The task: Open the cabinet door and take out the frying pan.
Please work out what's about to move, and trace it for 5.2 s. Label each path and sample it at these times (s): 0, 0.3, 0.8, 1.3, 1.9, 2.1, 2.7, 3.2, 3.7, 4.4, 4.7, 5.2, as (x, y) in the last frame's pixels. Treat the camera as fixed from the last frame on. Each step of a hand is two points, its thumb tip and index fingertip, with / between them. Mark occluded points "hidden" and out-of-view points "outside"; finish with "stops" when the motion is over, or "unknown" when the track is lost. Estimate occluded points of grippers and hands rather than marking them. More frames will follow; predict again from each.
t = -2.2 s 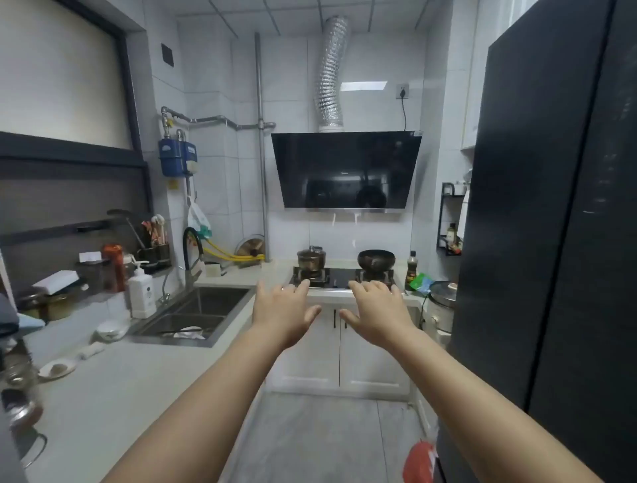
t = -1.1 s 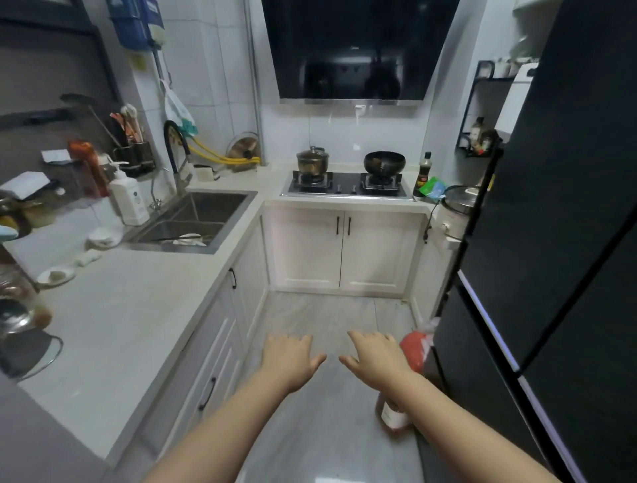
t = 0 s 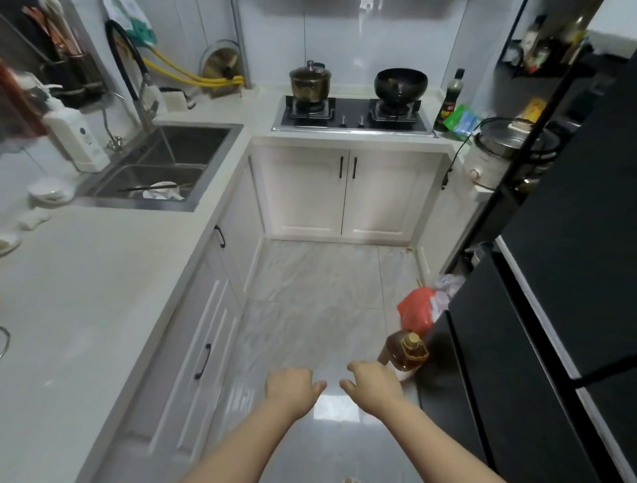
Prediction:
left hand: (322, 378)/(303, 385) (334, 361)/(315, 371) (316, 300)/(300, 308) (304, 256)/(291, 264) (335, 216)/(322, 225) (335, 209)/(322, 217) (315, 177)/(306, 184) (327, 163)/(318, 171) (345, 155)/(337, 160) (341, 160)/(340, 168) (339, 163)/(339, 168) (336, 167)/(337, 175)
right hand: (343, 377)/(351, 368) (356, 359)/(358, 351) (339, 302)/(345, 301) (329, 260)/(335, 264) (355, 218)/(359, 222) (357, 210)/(360, 214) (335, 180)/(342, 182) (341, 167)/(346, 169) (358, 159)/(360, 161) (346, 166)/(348, 167) (346, 166)/(349, 166) (345, 165)/(343, 163)

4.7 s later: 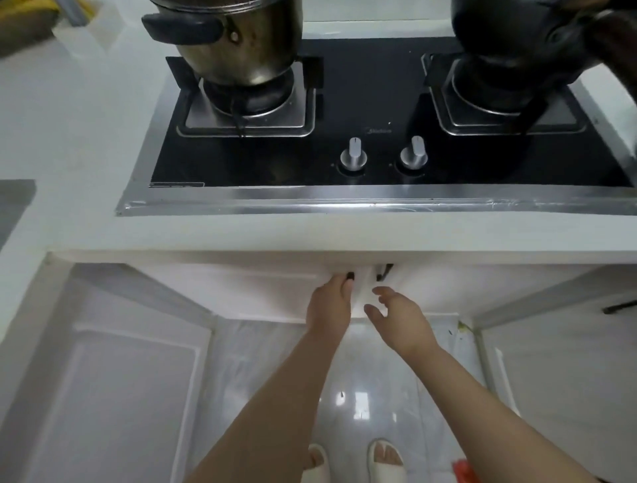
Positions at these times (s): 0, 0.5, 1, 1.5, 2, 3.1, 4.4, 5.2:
white cabinet door with black handle: (256, 291) (261, 297) (227, 310) (208, 323) (184, 327) (168, 342) (162, 313) (162, 313)
left hand: (346, 278)/(346, 283) (338, 325)/(343, 329) (318, 375)/(302, 336) (265, 453)/(255, 416) outside outside (208, 477)/(197, 455) (279, 364)/(274, 347)
right hand: (367, 301)/(374, 284) (367, 330)/(361, 312) (344, 403)/(345, 397) outside outside outside (238, 478)/(252, 431) (306, 370)/(318, 347)

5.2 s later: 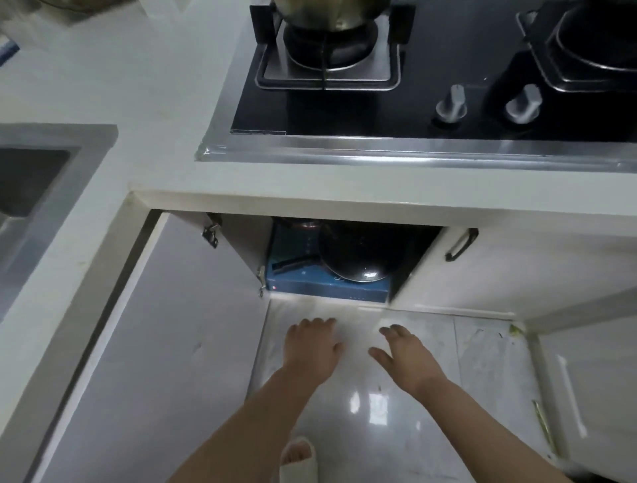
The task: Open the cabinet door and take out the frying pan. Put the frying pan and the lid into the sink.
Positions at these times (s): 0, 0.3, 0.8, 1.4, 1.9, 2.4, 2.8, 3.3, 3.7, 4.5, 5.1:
black frying pan: (359, 254) (359, 254) (359, 254) (356, 256) (351, 265) (351, 267) (350, 268) (344, 273) (335, 294) (346, 399) outside
glass lid with black knob: (360, 248) (360, 248) (360, 248) (356, 255) (351, 263) (350, 265) (350, 266) (343, 272) (334, 291) (345, 392) hidden
left hand: (341, 337)/(332, 320) (328, 310)/(318, 287) (318, 276)/(308, 259) (319, 276)/(308, 270) (324, 296)/(314, 294) (330, 299)/(324, 302) (334, 306)/(333, 301) (330, 319)/(327, 301) (327, 350)/(322, 330) outside unknown
right hand: (370, 346)/(379, 325) (351, 320)/(363, 305) (346, 290)/(365, 278) (356, 285)/(375, 274) (356, 285)/(384, 285) (352, 286)/(381, 280) (351, 286)/(380, 278) (348, 293)/(374, 281) (345, 314)/(370, 297) (371, 444)/(445, 395) unknown

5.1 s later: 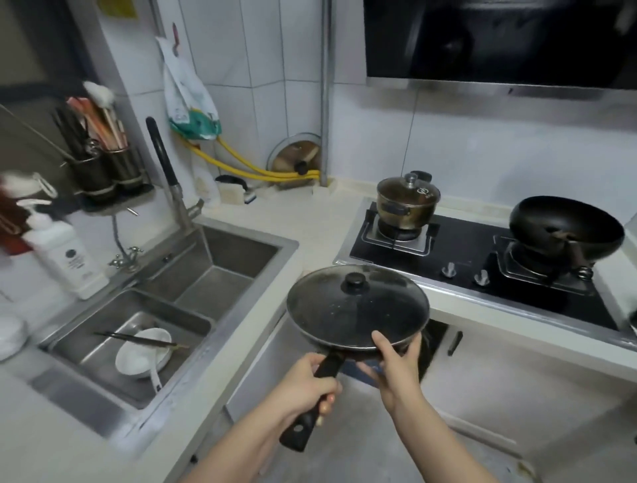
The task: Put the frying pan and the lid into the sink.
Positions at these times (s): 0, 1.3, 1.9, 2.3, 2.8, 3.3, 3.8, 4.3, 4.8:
black frying pan: (357, 314) (222, 248) (217, 262) (216, 267) (213, 268) (211, 273) stops
glass lid with black knob: (357, 305) (219, 242) (214, 257) (214, 263) (211, 264) (209, 270) (211, 270) (214, 277) (216, 280)
left hand: (336, 393)/(335, 369) (239, 275)/(232, 264) (223, 281)/(215, 281) (219, 288)/(213, 285) (217, 288)/(207, 291) (215, 304)/(207, 307) (198, 285)/(197, 287) (194, 282)/(189, 296) (198, 280)/(195, 295)
right hand: (371, 337)/(408, 316) (236, 248)/(259, 233) (229, 259)/(231, 257) (230, 269)/(233, 268) (224, 276)/(228, 275) (227, 282)/(226, 279) (222, 277)/(221, 276) (204, 274)/(198, 265) (211, 269)/(204, 269)

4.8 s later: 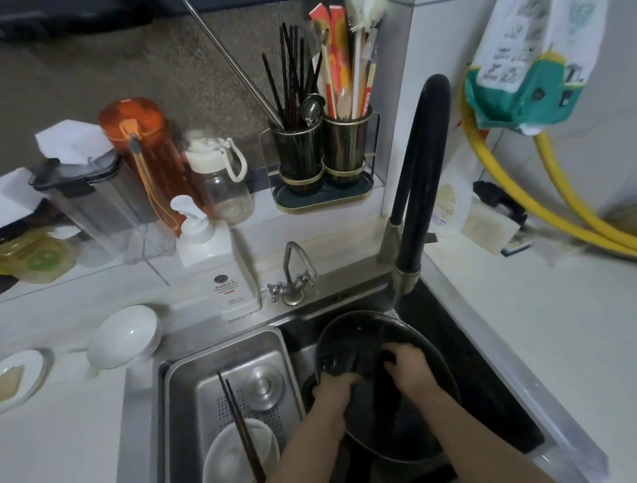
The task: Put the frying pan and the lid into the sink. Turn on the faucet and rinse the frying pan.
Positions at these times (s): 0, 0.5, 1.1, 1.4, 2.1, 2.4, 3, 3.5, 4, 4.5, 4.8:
black frying pan: (383, 393) (383, 393) (383, 393) (383, 393) (383, 393) (383, 393) (383, 393) (383, 393) (383, 393) (388, 375) (388, 374)
glass lid with black knob: (386, 384) (387, 384) (503, 376) (559, 374) (592, 366) (578, 364) (553, 347) (547, 339) (551, 327) stops
left hand: (360, 377)/(348, 372) (353, 388)/(355, 374) (455, 389)/(443, 370) (508, 377)/(500, 368) (555, 318)/(552, 331) (541, 314)/(533, 329) (523, 298)/(510, 314) (503, 295)/(498, 307) (425, 339)/(414, 335) (375, 451)/(358, 435) (381, 464)/(347, 429)
right hand: (388, 367)/(378, 352) (388, 360)/(374, 343) (514, 355)/(517, 328) (580, 350)/(578, 338) (619, 344)/(615, 330) (604, 342)/(600, 319) (581, 327)/(576, 308) (550, 310)/(550, 294) (456, 263)/(463, 245) (424, 252)/(429, 236) (436, 247)/(434, 229)

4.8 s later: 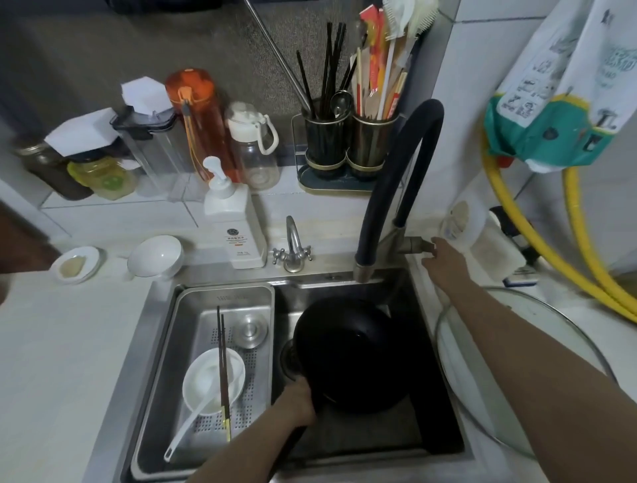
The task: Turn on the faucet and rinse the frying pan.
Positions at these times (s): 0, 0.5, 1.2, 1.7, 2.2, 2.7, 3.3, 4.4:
black frying pan: (352, 354) (368, 350) (368, 347) (373, 350) (358, 352) (346, 339) (351, 346) (340, 340)
left hand: (315, 416)/(300, 383) (361, 349)/(349, 333) (366, 318)/(357, 318) (360, 305)/(361, 308) (350, 309)/(355, 308) (331, 362)/(330, 365) (323, 401)/(334, 395) (282, 360)/(285, 333)
right hand: (425, 257)/(431, 240) (438, 254)/(431, 245) (442, 253)/(435, 251) (383, 292)/(384, 285) (339, 307)/(333, 305) (342, 365)/(339, 363) (325, 415)/(335, 380) (361, 450)/(377, 388)

